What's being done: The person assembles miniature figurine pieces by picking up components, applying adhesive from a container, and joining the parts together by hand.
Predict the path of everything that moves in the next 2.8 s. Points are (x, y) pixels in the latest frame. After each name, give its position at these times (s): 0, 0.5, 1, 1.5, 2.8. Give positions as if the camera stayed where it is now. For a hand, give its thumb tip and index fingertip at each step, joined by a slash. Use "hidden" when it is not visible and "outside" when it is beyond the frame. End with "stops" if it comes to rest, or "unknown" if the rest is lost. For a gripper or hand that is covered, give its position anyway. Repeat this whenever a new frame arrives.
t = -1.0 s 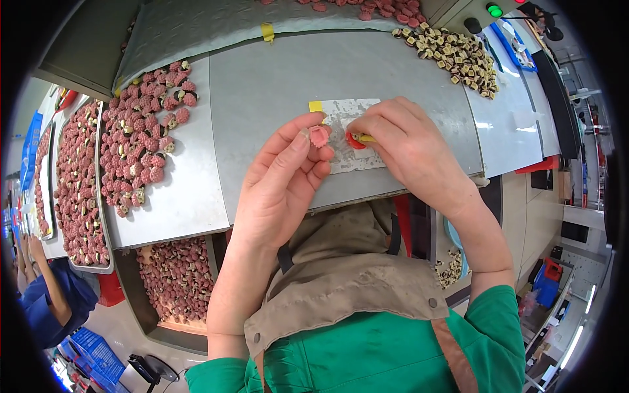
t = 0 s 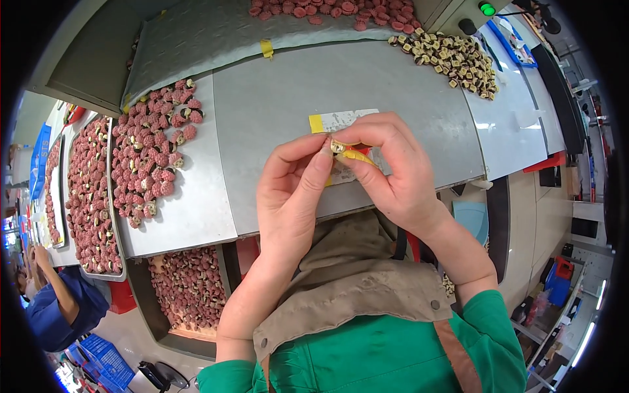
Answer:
pink berry-shaped figurine cap: (327, 143) (358, 155) (343, 163) hidden hidden
cream and brown figurine head: (337, 147) (361, 163) (334, 164) hidden hidden
left hand: (316, 155)/(318, 135) (328, 157)/(314, 120) (326, 151)/(335, 124) (317, 161)/(322, 129) (319, 28)/(316, 22)
right hand: (346, 161)/(346, 137) (345, 188)/(344, 156) (345, 188)/(336, 149) (351, 177)/(332, 155) (425, 110)/(417, 91)

